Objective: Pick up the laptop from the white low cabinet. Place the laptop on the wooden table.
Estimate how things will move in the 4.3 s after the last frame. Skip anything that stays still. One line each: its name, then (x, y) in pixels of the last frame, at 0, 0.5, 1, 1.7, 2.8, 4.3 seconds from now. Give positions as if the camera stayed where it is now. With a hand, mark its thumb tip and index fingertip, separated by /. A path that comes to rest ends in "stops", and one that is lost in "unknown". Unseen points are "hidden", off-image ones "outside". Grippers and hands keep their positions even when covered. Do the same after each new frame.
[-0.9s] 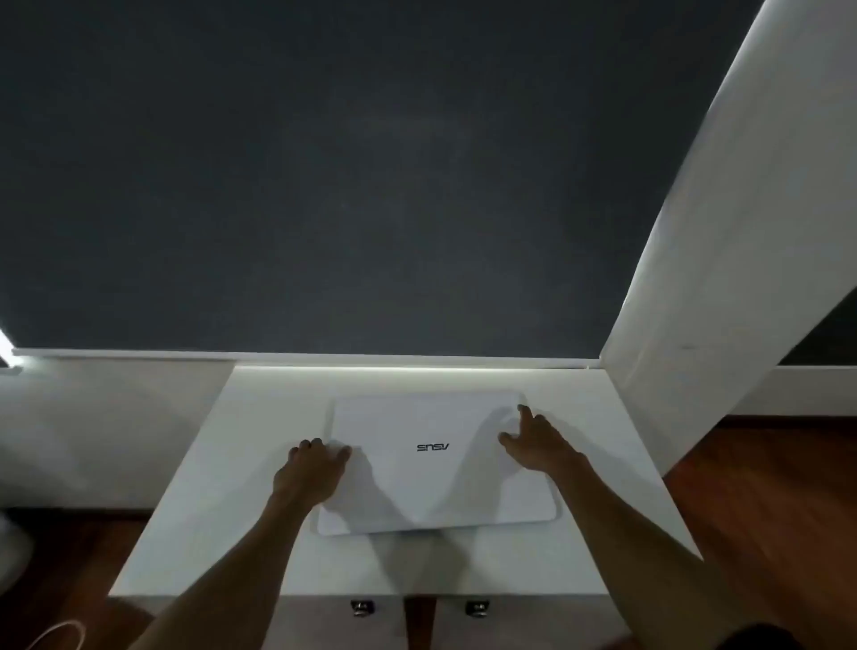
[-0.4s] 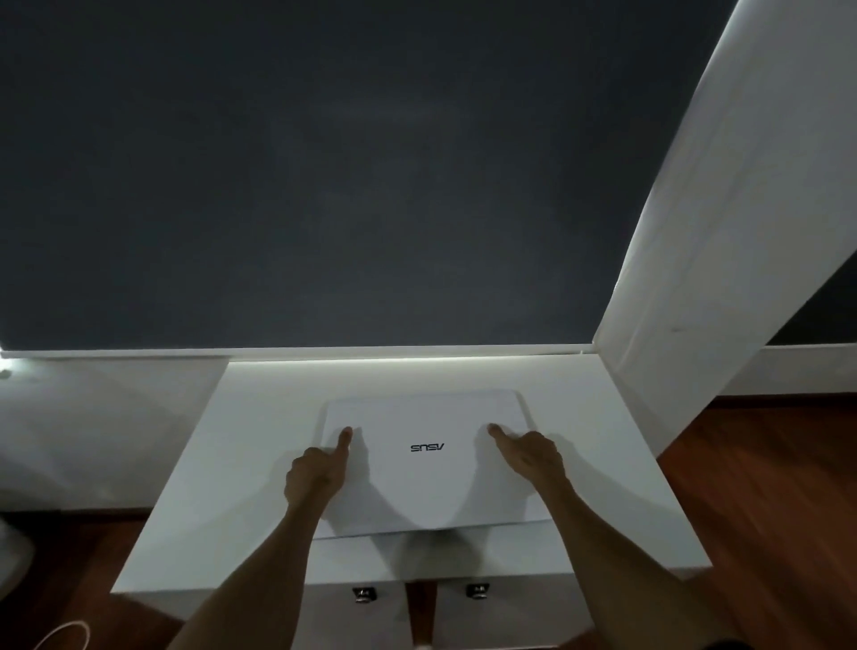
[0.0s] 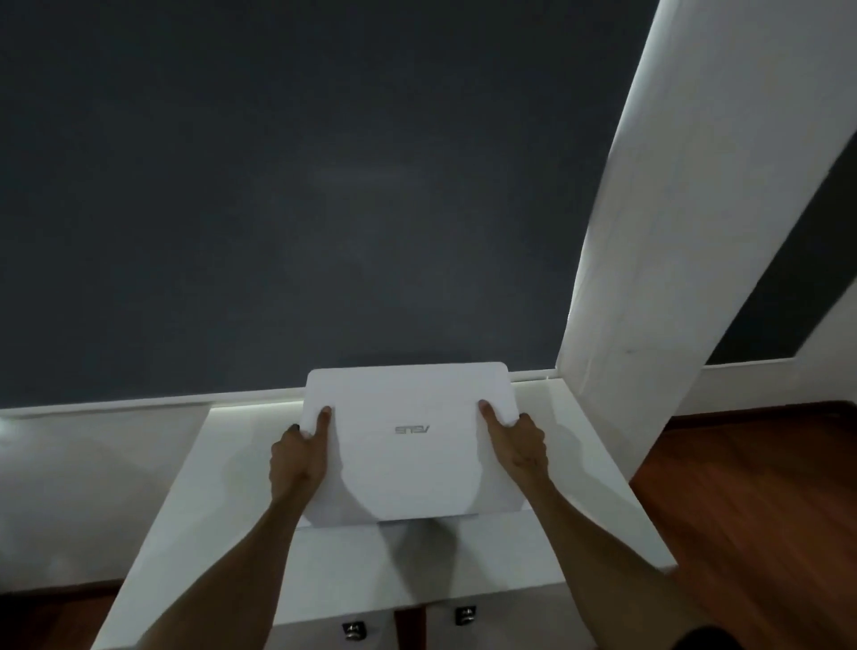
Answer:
white ASUS laptop: (412, 441) (566, 370) outside outside outside outside
left hand: (325, 407)/(310, 439) (482, 315)/(447, 339) outside outside outside outside
right hand: (483, 400)/(508, 421) (694, 343)/(696, 368) outside unknown

